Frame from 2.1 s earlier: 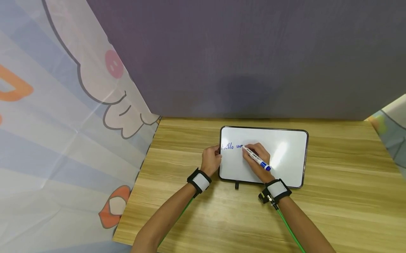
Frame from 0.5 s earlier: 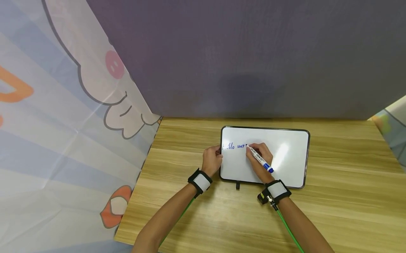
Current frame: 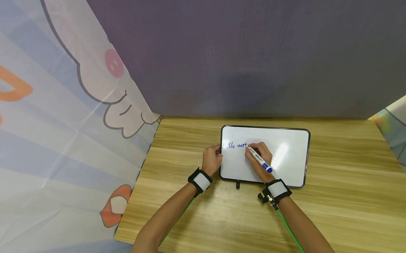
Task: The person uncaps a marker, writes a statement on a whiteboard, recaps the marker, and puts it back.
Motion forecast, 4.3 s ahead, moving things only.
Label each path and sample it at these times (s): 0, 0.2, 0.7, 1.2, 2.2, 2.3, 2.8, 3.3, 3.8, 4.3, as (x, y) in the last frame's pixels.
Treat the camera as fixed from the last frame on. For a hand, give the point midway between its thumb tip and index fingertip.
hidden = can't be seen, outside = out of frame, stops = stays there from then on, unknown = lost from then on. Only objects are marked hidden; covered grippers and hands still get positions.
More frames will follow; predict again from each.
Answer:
white and blue marker: (259, 159) (260, 160) (263, 158) (266, 157) stops
right hand: (249, 149) (248, 151) (250, 149) (255, 150) (254, 150) (254, 150) (254, 148) (254, 149) (256, 150) (258, 148)

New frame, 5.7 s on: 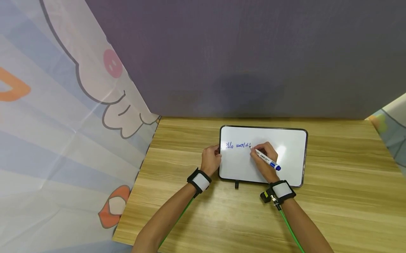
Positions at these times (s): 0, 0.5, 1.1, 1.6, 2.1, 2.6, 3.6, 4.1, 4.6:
white and blue marker: (266, 159) (273, 157) (287, 162) (290, 170) (277, 176) (261, 179) (259, 178) (258, 177) (256, 176)
blue marker cap: hidden hidden (206, 180) (214, 184) (222, 188) (235, 181) (238, 180) (237, 177) (235, 174)
left hand: (219, 151) (220, 153) (204, 173) (199, 186) (221, 194) (235, 186) (241, 185) (241, 182) (239, 178)
right hand: (256, 151) (259, 151) (274, 157) (276, 166) (265, 174) (250, 179) (247, 178) stops

